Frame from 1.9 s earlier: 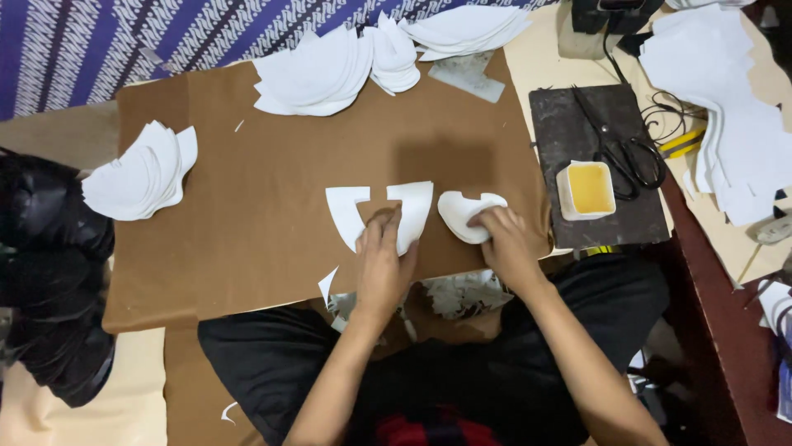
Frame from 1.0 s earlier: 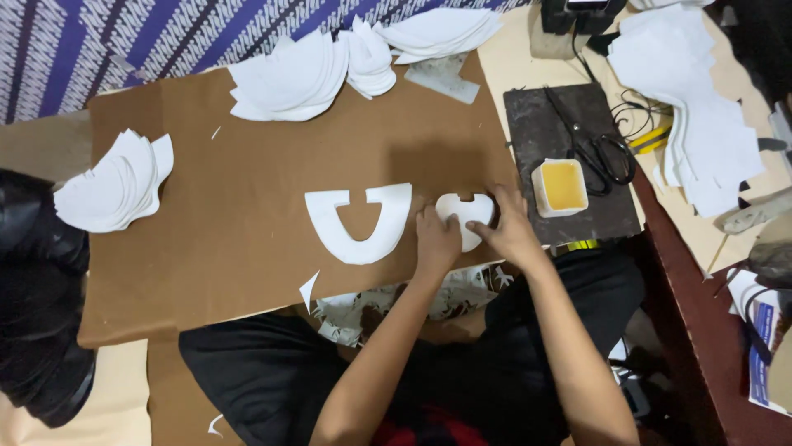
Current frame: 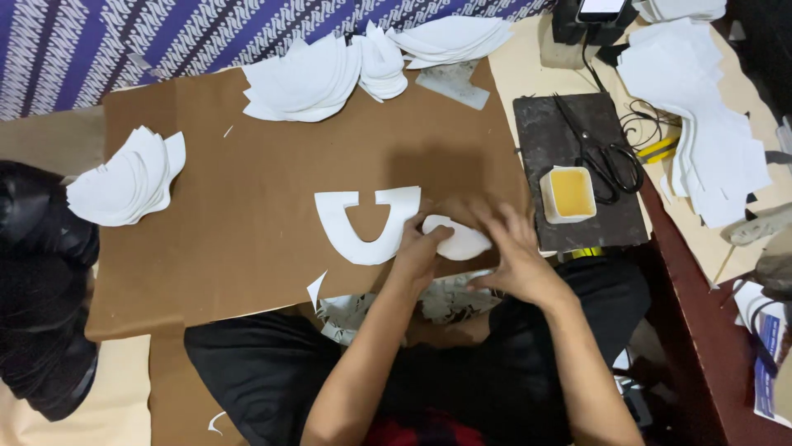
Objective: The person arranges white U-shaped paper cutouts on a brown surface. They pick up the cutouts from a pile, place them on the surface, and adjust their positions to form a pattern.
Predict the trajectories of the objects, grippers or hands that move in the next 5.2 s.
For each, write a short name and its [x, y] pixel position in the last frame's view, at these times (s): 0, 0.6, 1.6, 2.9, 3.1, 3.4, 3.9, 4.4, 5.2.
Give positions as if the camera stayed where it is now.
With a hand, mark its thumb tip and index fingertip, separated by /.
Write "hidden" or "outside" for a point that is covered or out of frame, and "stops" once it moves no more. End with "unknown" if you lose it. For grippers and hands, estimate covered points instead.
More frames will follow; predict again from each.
stack of small white rounded triangular cutouts: [455, 238] [483, 234] stops
left hand: [461, 220]/[434, 209] [460, 241]/[472, 212] [408, 246]/[386, 221] [376, 261]/[363, 235] [376, 262]/[356, 231] stops
right hand: [464, 281]/[471, 212] [487, 241]/[482, 215] [553, 223]/[579, 207] [564, 232]/[579, 220] [560, 230]/[577, 219] [556, 233]/[581, 223] [410, 214]/[395, 207] [408, 205]/[392, 207] [411, 208]/[397, 209]

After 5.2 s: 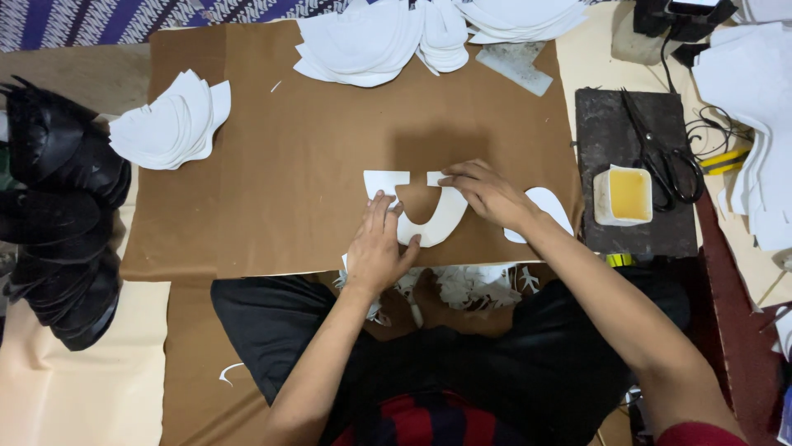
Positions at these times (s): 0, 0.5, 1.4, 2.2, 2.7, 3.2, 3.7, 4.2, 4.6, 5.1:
right hand: [459, 187]/[443, 186] [466, 201]/[444, 189] [461, 229]/[434, 220] [439, 237]/[423, 232] [465, 213]/[444, 202] [523, 192]/[518, 171] [616, 205]/[628, 195] [631, 229]/[646, 220] [606, 224]/[623, 226] [410, 207]/[407, 182]

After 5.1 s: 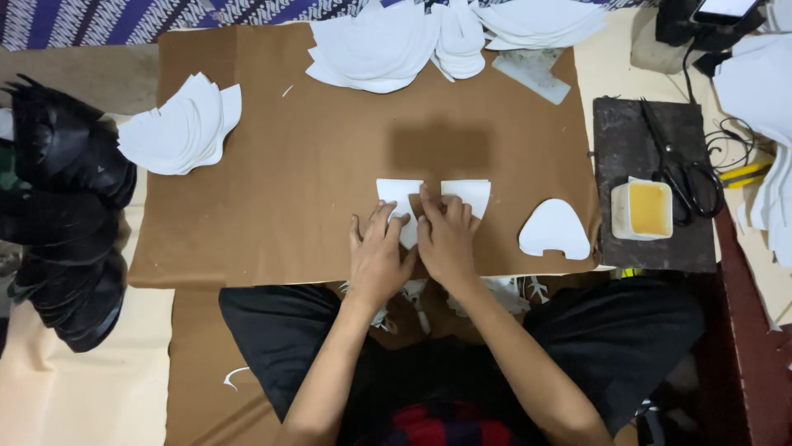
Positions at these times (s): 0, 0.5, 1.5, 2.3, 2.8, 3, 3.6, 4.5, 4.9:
white U-shaped cutout: [410, 234] [410, 234] [410, 234] [410, 234] [410, 234] [410, 234] [410, 234] [438, 242] [437, 230]
left hand: [415, 252]/[407, 223] [413, 256]/[403, 226] [420, 253]/[400, 229] [420, 254]/[400, 230] [421, 254]/[400, 230] [421, 254]/[400, 230] [423, 255]/[403, 230] [417, 245]/[420, 247] [419, 235]/[419, 233]
right hand: [423, 219]/[420, 193] [414, 216]/[418, 192] [437, 233]/[417, 223] [444, 246]/[428, 238] [459, 253]/[447, 243] [446, 252]/[435, 247] [503, 244]/[490, 222] [460, 251]/[462, 226] [467, 222]/[496, 211]

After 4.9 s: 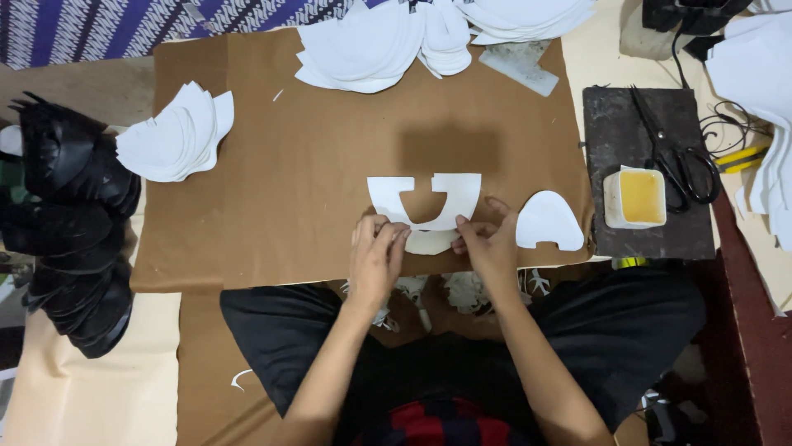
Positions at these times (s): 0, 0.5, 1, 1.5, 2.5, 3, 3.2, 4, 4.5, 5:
white U-shaped cutout: [426, 227] [430, 231] [426, 214] [387, 168] [371, 159] stops
left hand: [407, 232]/[407, 230] [401, 229]/[387, 231] [394, 196]/[378, 183] [358, 156]/[349, 156] [413, 243]/[412, 224] [435, 261]/[436, 227] [429, 260]/[434, 232] [434, 260]/[432, 240] [414, 236]/[408, 217] [417, 239]/[408, 219]
right hand: [456, 217]/[487, 206] [462, 222]/[498, 200] [459, 204]/[509, 158] [414, 151]/[451, 113] [597, 221]/[622, 201] [626, 214]/[635, 201] [656, 220]/[657, 206] [639, 244]/[669, 234] [463, 214]/[451, 188] [444, 208]/[434, 192]

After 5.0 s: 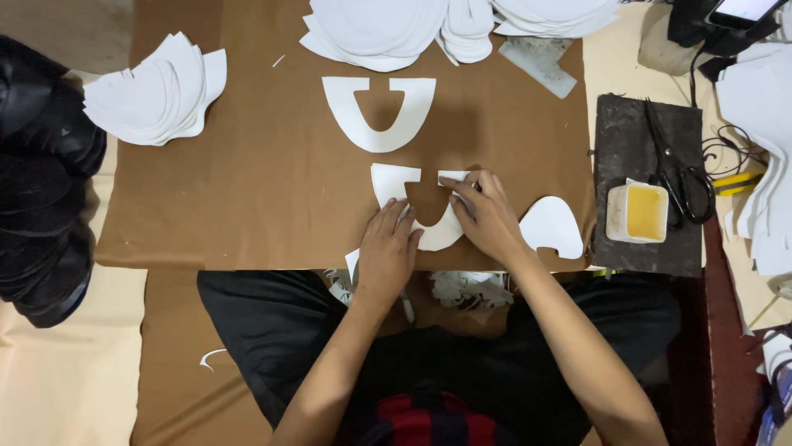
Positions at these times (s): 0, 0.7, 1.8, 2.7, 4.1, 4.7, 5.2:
right hand: [453, 201]/[444, 184] [463, 199]/[451, 185] [466, 203]/[444, 186] [484, 206]/[459, 191] [424, 211]/[420, 183] [415, 206]/[411, 180] [440, 201]/[411, 181]

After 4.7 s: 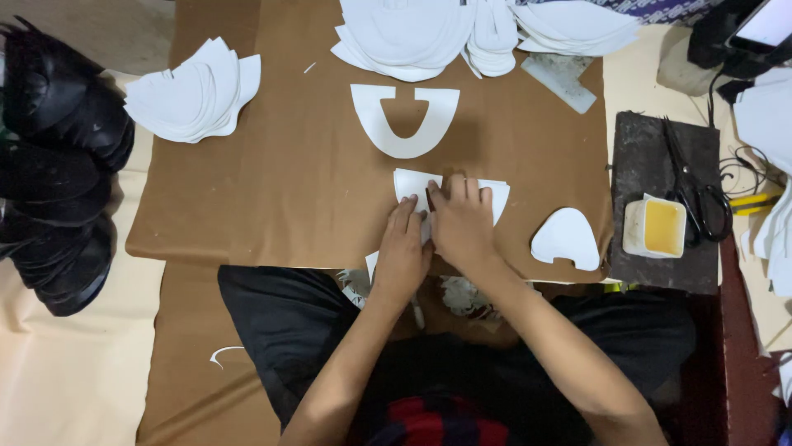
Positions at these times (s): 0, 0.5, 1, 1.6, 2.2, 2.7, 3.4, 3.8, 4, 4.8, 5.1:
right hand: [435, 212]/[432, 186] [460, 208]/[433, 188] [458, 212]/[443, 191] [447, 204]/[430, 187] [622, 242]/[644, 227] [674, 249]/[679, 237] [652, 251]/[674, 258] [439, 218]/[445, 188] [430, 214]/[440, 186] [436, 216]/[421, 195] [445, 231]/[425, 212]

